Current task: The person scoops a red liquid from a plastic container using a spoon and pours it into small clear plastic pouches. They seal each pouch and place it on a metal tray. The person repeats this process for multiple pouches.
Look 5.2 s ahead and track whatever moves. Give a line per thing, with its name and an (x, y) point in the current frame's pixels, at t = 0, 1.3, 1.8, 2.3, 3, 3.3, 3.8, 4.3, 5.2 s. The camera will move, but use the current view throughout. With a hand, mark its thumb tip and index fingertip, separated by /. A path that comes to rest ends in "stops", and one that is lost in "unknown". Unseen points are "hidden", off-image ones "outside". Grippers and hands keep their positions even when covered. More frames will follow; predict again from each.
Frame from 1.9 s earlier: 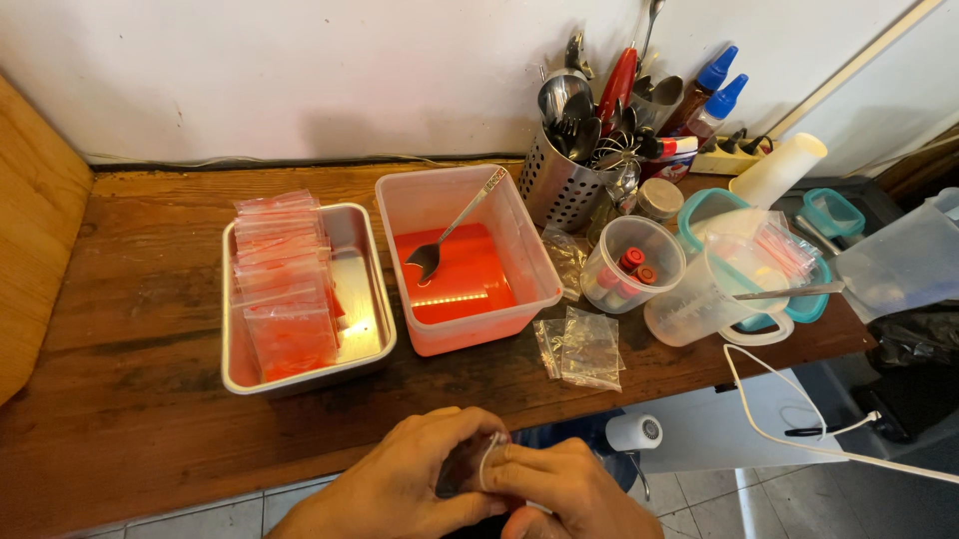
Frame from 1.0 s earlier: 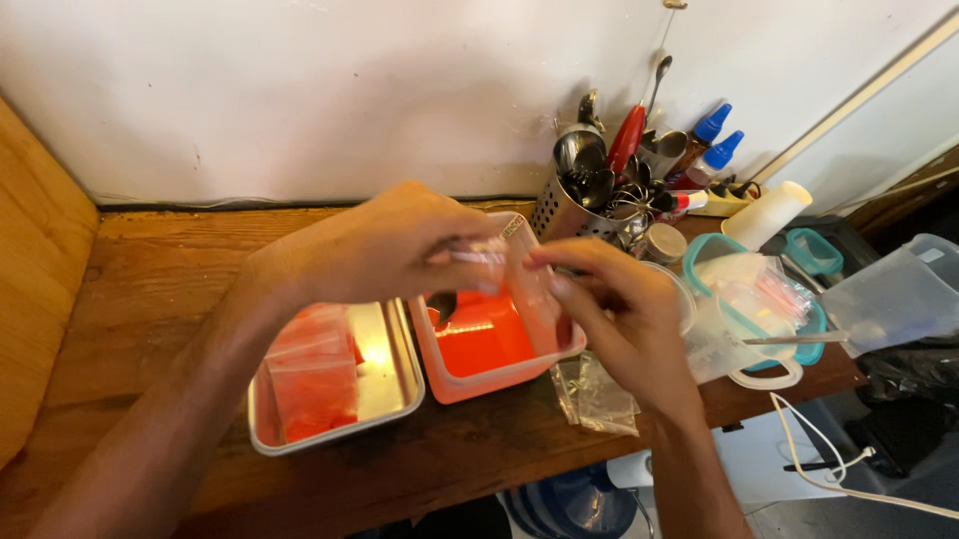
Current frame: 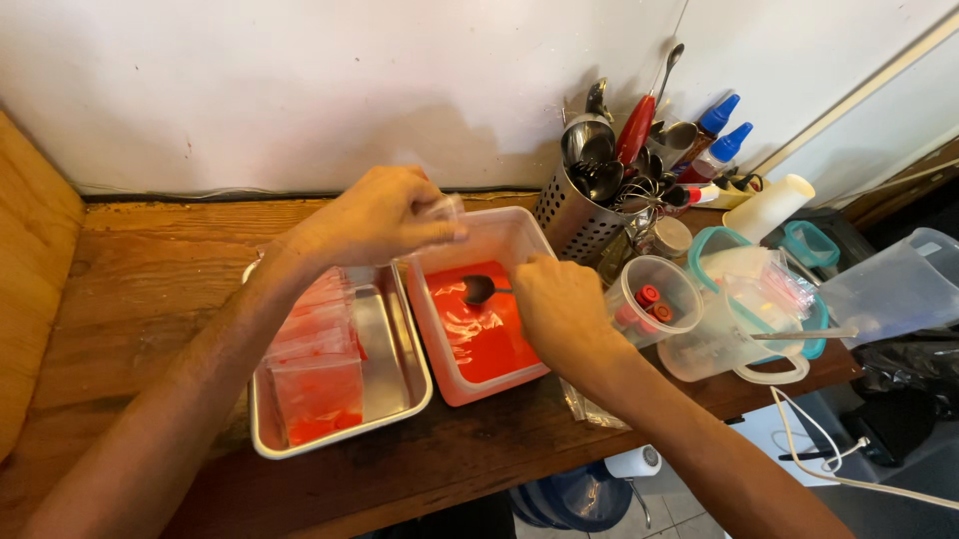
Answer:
metal spoon: (506, 290) (506, 288) (553, 280) (500, 267) (474, 246) (479, 236) (514, 227) (496, 292) (465, 286)
small clear zip pouch: (439, 214) (422, 222) (435, 247) (456, 262) (447, 255) (450, 245) (435, 228) (430, 220) (416, 234)
left hand: (460, 236)/(426, 234) (442, 246)/(442, 226) (455, 274)/(458, 254) (487, 293)/(434, 275) (481, 288)/(476, 263) (474, 283)/(490, 228) (470, 262)/(475, 218) (459, 259)/(471, 204) (439, 272)/(454, 227)
right hand: (536, 302)/(535, 302) (531, 303)/(527, 300) (593, 295)/(580, 298) (520, 272)/(506, 283) (511, 247)/(511, 254) (515, 218)/(516, 244) (540, 227)/(536, 221) (526, 302)/(519, 303) (485, 296)/(480, 296)

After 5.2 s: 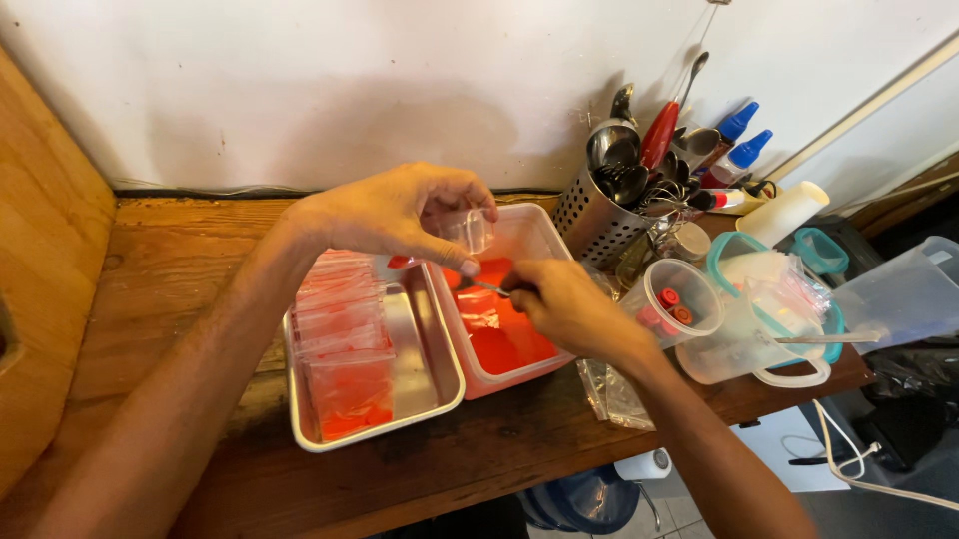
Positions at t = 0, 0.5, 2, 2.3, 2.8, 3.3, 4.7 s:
metal spoon: (491, 287) (546, 292) (526, 271) (517, 276) (520, 275) (516, 252) (491, 297)
small clear zip pouch: (453, 235) (455, 235) (469, 272) (469, 273) (472, 274) (457, 251) (467, 230)
left hand: (476, 273)/(488, 229) (474, 282)/(494, 228) (500, 312)/(500, 275) (499, 310)/(502, 272) (497, 307)/(498, 277) (490, 295)/(530, 251) (477, 261)/(511, 218)
right hand: (512, 298)/(506, 297) (586, 308)/(575, 307) (551, 275)/(544, 283) (535, 282)/(528, 289) (528, 281)/(527, 281) (551, 258)/(540, 253) (515, 297)/(519, 308)

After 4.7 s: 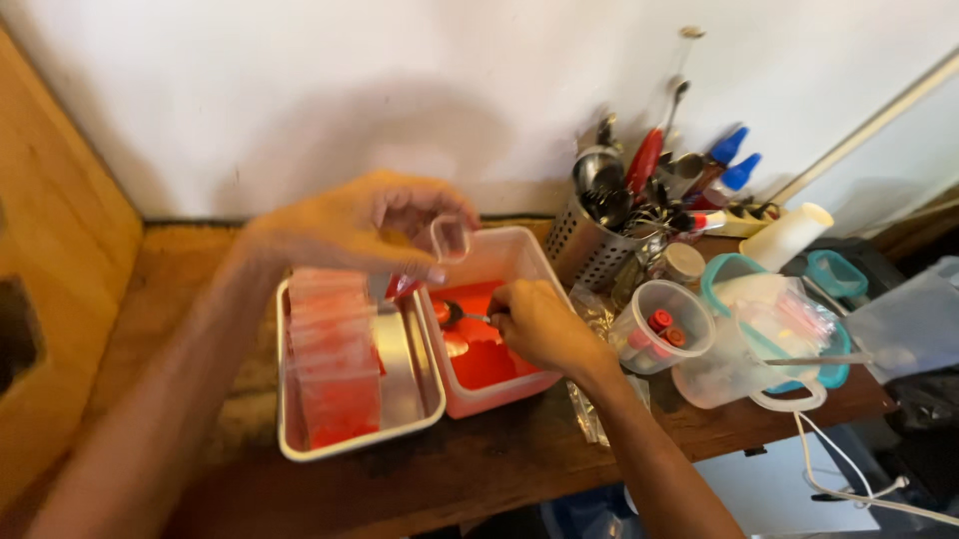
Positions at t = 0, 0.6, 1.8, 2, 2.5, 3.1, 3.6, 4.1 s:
metal spoon: (477, 317) (486, 280) (527, 243) (522, 234) (496, 236) (510, 232) (573, 200) (492, 317)
small clear zip pouch: (432, 252) (399, 236) (415, 265) (421, 262) (423, 266) (427, 262) (435, 255) (439, 245)
left hand: (440, 280)/(475, 241) (417, 284)/(446, 233) (427, 293)/(443, 261) (438, 297)/(455, 264) (453, 294)/(443, 270) (446, 290)/(469, 255) (462, 272)/(472, 241) (460, 266)/(468, 233)
right hand: (499, 318)/(504, 329) (532, 301)/(528, 300) (572, 248)/(563, 259) (560, 242)/(556, 257) (534, 251)/(536, 255) (556, 243)/(553, 237) (601, 218)/(620, 231) (523, 314)/(515, 325)

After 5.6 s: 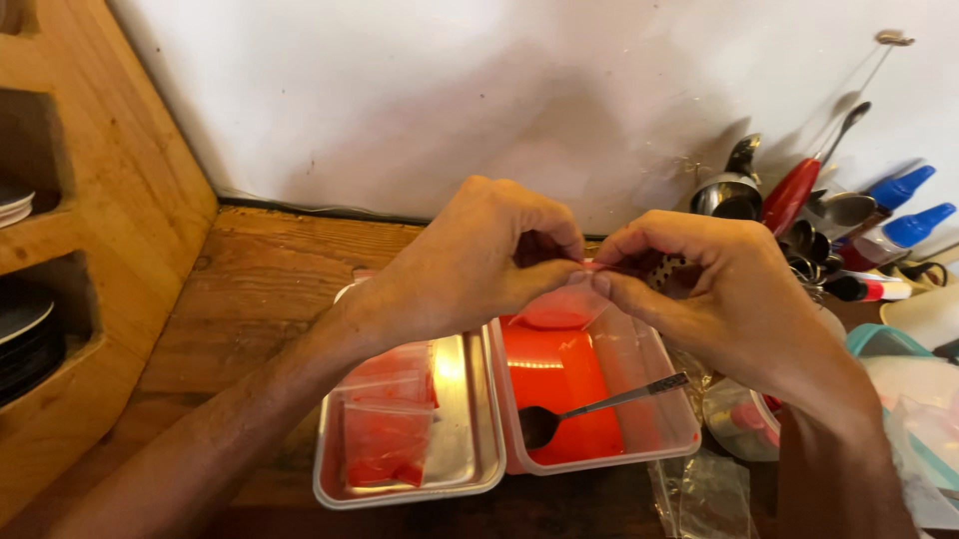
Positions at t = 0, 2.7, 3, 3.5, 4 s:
small clear zip pouch: (559, 301) hidden hidden (411, 477) (411, 477)
small clear zip pouch: (710, 500) (710, 496) (719, 495) (778, 426) (822, 363)
left hand: (577, 267)/(576, 277) (425, 422)/(410, 396) (589, 479)/(573, 454) (599, 427)/(615, 420) (634, 416)/(659, 372)
right hand: (597, 289)/(588, 282) (706, 524)/(704, 507) (781, 520)/(771, 510) (825, 414)/(822, 409) (875, 382)/(866, 378)

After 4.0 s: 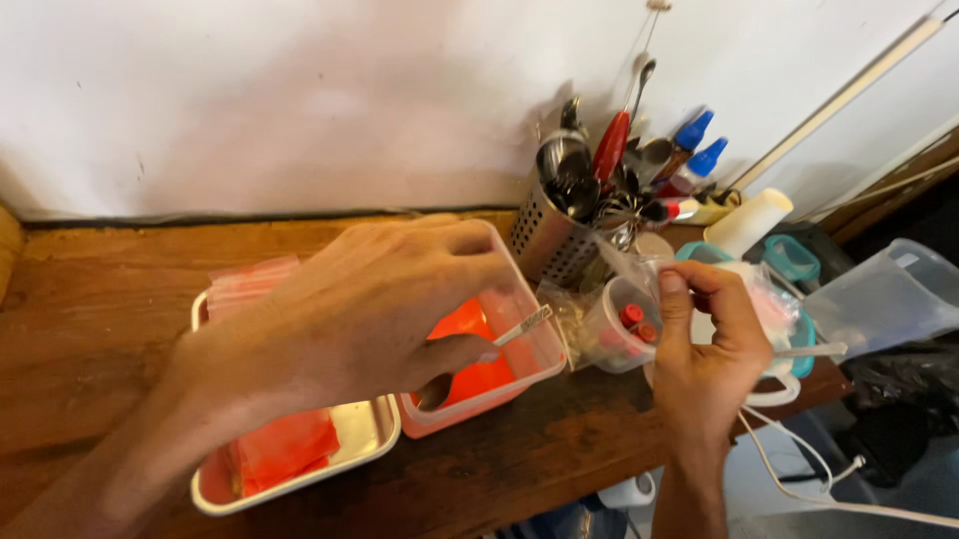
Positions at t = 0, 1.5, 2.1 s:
small clear zip pouch: (634, 269) (485, 248) (503, 248)
left hand: (490, 341)/(508, 300) (474, 250)/(473, 223) (484, 250)/(474, 242)
right hand: (670, 276)/(665, 275) (483, 244)/(489, 247) (490, 242)/(506, 234)

